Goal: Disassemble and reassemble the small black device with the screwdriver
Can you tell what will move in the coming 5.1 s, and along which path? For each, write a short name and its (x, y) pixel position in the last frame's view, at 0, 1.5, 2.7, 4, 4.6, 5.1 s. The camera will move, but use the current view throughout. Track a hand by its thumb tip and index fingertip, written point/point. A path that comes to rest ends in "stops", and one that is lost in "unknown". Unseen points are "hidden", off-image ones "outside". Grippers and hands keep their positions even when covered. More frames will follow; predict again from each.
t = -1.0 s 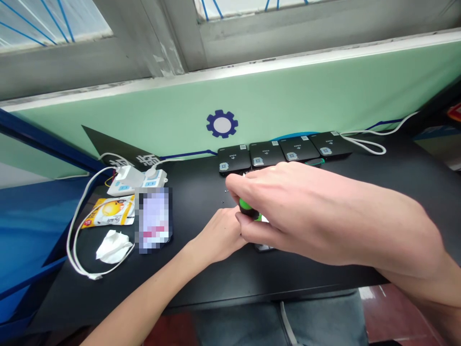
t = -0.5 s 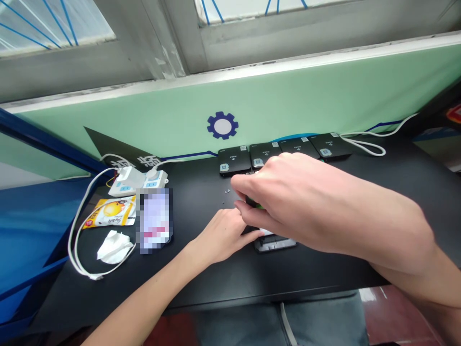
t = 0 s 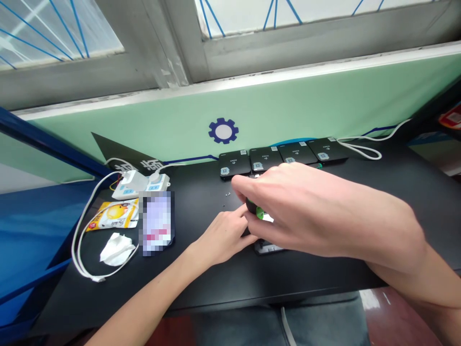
large black and lime-green screwdriver: (256, 210) (253, 210) (261, 204) (260, 204) (260, 208) (274, 198)
right hand: (252, 211)/(261, 212) (252, 220)/(265, 225) (254, 214)/(271, 217) (267, 203)/(265, 214) (275, 204)/(284, 221) (267, 207)/(276, 203)

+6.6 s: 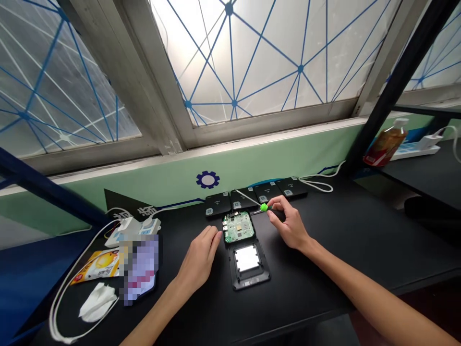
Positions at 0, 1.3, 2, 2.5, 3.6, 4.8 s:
large black and lime-green screwdriver: (264, 207) (262, 221) (262, 224) (263, 224) (269, 228) (266, 237)
left hand: (219, 232)/(215, 249) (227, 234)/(224, 232) (228, 236)/(227, 234) (231, 242)/(227, 236) (253, 258)/(251, 248) (258, 265)/(261, 258)
right hand: (266, 213)/(269, 210) (262, 219)/(266, 221) (263, 221)/(267, 222) (263, 222)/(268, 221) (265, 239)/(262, 226) (260, 253)/(259, 238)

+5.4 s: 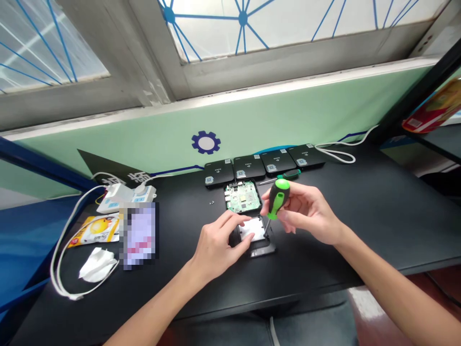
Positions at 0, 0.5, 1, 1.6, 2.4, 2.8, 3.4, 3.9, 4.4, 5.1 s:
large black and lime-green screwdriver: (277, 202) (282, 205) (280, 210) (281, 206) (276, 205) (282, 209) (281, 208) (276, 210) (280, 212) (275, 208)
left hand: (249, 233)/(251, 223) (250, 242)/(247, 224) stops
right hand: (273, 221)/(271, 206) (270, 226)/(276, 205) (269, 231)/(277, 208) (270, 228)/(274, 208) (273, 220)/(266, 211) (269, 231)/(279, 210) (266, 231)/(262, 215) (273, 226)/(262, 216) (272, 231)/(267, 209) (273, 227)/(264, 214)

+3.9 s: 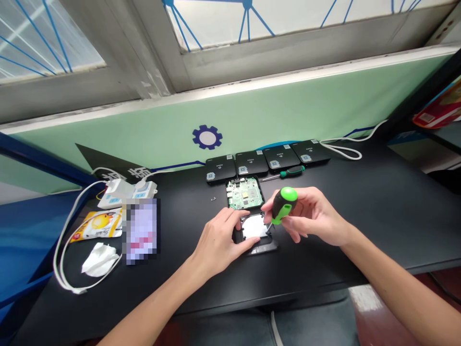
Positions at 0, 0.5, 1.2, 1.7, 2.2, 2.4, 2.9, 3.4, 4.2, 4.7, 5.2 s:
large black and lime-green screwdriver: (281, 208) (285, 209) (280, 206) (285, 208) (282, 208) (287, 207) (282, 210) (287, 209) (287, 209) (282, 212) (291, 208)
right hand: (278, 224)/(267, 214) (276, 229)/(272, 206) (278, 226)/(268, 212) (274, 232)/(282, 208) (273, 231)/(273, 216) (274, 233)/(288, 213) (276, 230)/(270, 221) (276, 231)/(277, 216) (273, 237)/(275, 218) (272, 233)/(267, 222) (273, 239)/(275, 222)

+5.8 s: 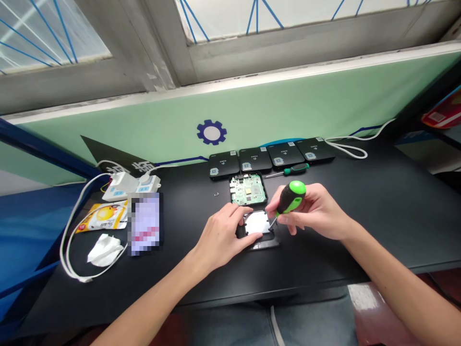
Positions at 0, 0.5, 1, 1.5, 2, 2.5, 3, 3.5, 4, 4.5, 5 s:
large black and lime-green screwdriver: (288, 201) (295, 203) (296, 201) (289, 201) (293, 201) (296, 202) (296, 199) (295, 194) (296, 193) (296, 194) (300, 201)
right hand: (276, 224)/(269, 213) (274, 231)/(279, 214) (282, 220)/(274, 215) (276, 225)/(270, 212) (274, 223)/(280, 214) (272, 222)/(281, 216) (272, 220)/(282, 214) (273, 213)/(278, 212) (272, 212)/(276, 211) (274, 212)/(277, 212) (276, 219)/(279, 216)

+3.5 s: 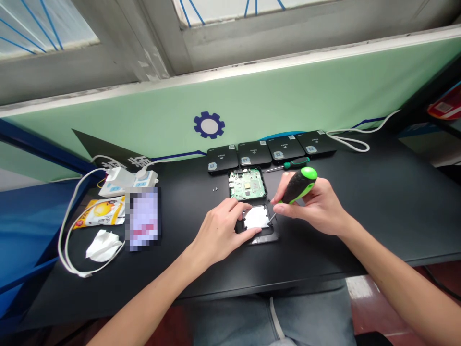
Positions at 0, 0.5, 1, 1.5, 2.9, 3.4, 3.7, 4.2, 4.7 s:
large black and lime-green screwdriver: (295, 188) (296, 187) (297, 188) (300, 195) (282, 196) (280, 188) stops
left hand: (257, 228)/(251, 212) (257, 228)/(251, 212) (257, 227)/(251, 212) (258, 227)/(251, 212) (257, 228)/(250, 214) (254, 219)/(249, 211) (249, 214)/(249, 212) (248, 214)/(248, 213) (246, 211)/(247, 213)
right hand: (272, 208)/(277, 207) (272, 207)/(276, 205) (273, 207)/(277, 206) (275, 213)/(279, 211) (274, 194)/(275, 185) (274, 189)/(278, 179) (271, 188)/(272, 179) (264, 194)/(262, 198) (265, 190)/(265, 196)

